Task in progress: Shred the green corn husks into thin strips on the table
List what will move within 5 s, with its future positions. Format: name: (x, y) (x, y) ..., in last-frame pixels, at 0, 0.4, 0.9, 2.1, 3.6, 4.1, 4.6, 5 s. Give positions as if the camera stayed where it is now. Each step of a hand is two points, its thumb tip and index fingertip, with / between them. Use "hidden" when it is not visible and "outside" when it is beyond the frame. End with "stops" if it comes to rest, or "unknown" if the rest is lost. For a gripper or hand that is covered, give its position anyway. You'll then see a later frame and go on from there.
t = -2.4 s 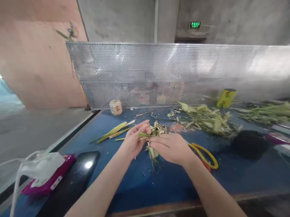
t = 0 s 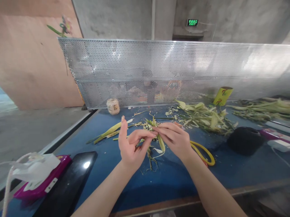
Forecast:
left hand: (153, 138)/(113, 115) (153, 142)/(118, 115) (157, 143)/(130, 112) (154, 138)/(143, 117) (141, 125)/(139, 112) (153, 132)/(141, 112) (151, 130)/(138, 111) (152, 132)/(137, 111)
right hand: (161, 133)/(152, 129) (161, 133)/(152, 132) (160, 133)/(154, 135) (159, 130)/(156, 130) (161, 133)/(153, 132) (160, 133)/(154, 132) stops

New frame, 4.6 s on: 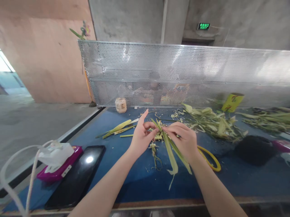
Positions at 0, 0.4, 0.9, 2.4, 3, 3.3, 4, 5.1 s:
bunch of green corn husk strips: (166, 139) (166, 139) (166, 140) (171, 138) (158, 120) (161, 123) (164, 135) (161, 140)
left hand: (159, 129)/(148, 110) (161, 131)/(146, 111) (159, 131)/(146, 110) (155, 127)/(154, 119) (152, 123)/(145, 111) (156, 134)/(152, 119) (156, 138)/(156, 128) (157, 133)/(155, 111)
right hand: (168, 130)/(163, 131) (168, 129)/(164, 130) (166, 130)/(163, 131) (166, 124)/(167, 126) (161, 108)/(159, 109) (162, 122)/(163, 122) (163, 133)/(162, 132) (161, 137)/(159, 137)

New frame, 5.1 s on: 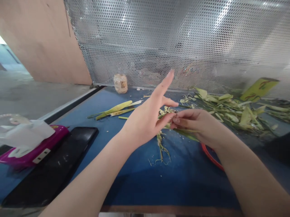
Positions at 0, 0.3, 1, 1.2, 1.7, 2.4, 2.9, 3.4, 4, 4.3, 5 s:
bunch of green corn husk strips: (176, 127) (181, 126) (183, 127) (184, 125) (180, 122) (179, 122) (182, 119) (181, 120) (181, 120) (180, 120) (178, 113)
left hand: (171, 116)/(174, 75) (171, 117)/(191, 83) (176, 121)/(193, 94) (175, 122)/(194, 88) (176, 120)/(165, 77) (172, 121)/(173, 91) (175, 115)/(161, 87) (175, 116)/(160, 87) (175, 115)/(159, 88) (175, 114)/(161, 85) (167, 109)/(155, 89)
right hand: (174, 122)/(170, 122) (178, 116)/(174, 117) (181, 117)/(175, 118) (181, 118)/(177, 115) (182, 118)/(180, 115) (181, 116)/(179, 114) (182, 114)/(179, 106) (183, 116)/(180, 105) (184, 114)/(180, 105) (182, 115)/(180, 106) (186, 107)/(184, 99)

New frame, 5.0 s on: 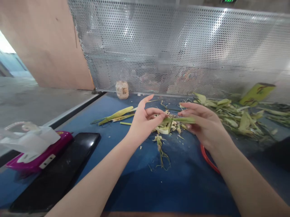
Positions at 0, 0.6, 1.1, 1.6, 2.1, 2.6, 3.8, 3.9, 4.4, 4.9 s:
bunch of green corn husk strips: (177, 119) (176, 119) (177, 123) (168, 114) (171, 121) (185, 105) (158, 110) (158, 110) (165, 111) (170, 110)
left hand: (165, 116)/(154, 97) (167, 113)/(156, 105) (172, 117)/(159, 109) (158, 105)/(151, 101) (166, 113)/(155, 104) (173, 128)/(171, 112) (166, 121)/(159, 113) (166, 120)/(158, 114) (166, 124)/(162, 119) (164, 119)/(167, 116)
right hand: (184, 114)/(181, 106) (184, 113)/(186, 108) (183, 116)/(187, 113) (175, 120)/(174, 105) (179, 119)/(172, 116) (179, 122)/(172, 123) (161, 121)/(161, 119) (162, 121)/(162, 121) (169, 118)/(167, 111) (173, 116)/(167, 116)

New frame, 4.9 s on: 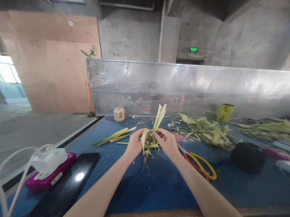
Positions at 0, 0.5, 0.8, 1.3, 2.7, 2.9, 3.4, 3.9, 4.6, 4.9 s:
bunch of green corn husk strips: (154, 130) (157, 130) (157, 130) (155, 134) (148, 139) (152, 135) (151, 136) (154, 136) stops
left hand: (150, 136)/(152, 134) (148, 131)/(147, 134) (153, 135)/(152, 135) (155, 134)/(144, 129) (147, 132)/(142, 126) (149, 135)/(149, 135) (150, 133)/(141, 124) (153, 136)/(150, 134) (154, 138)/(146, 128) (154, 138)/(146, 129)
right hand: (155, 134)/(152, 134) (162, 129)/(159, 130) (160, 130)/(158, 130) (158, 132)/(159, 131) (157, 140)/(151, 138) (156, 134)/(156, 131) (153, 136)/(153, 132) (154, 135)/(155, 133) (156, 133)/(158, 133) (158, 132)/(159, 134)

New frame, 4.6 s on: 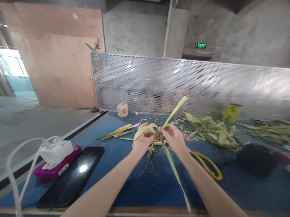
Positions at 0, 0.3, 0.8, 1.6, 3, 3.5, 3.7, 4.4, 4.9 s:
bunch of green corn husk strips: (161, 132) (160, 132) (160, 133) (154, 134) (161, 139) (160, 139) (158, 139) (157, 138) (159, 139)
left hand: (159, 135)/(150, 125) (158, 135)/(150, 125) (160, 136)/(151, 125) (156, 133)/(150, 126) (155, 128)/(150, 127) (161, 135)/(153, 130) (160, 136)/(152, 130) (160, 134)/(154, 133) (163, 140)/(158, 135)
right hand: (161, 130)/(163, 130) (163, 129)/(164, 131) (164, 131)/(164, 131) (160, 131)/(162, 136) (167, 129)/(165, 132) (166, 127)/(166, 136) (166, 128)/(167, 136) (167, 134)/(159, 130) (169, 137)/(157, 131)

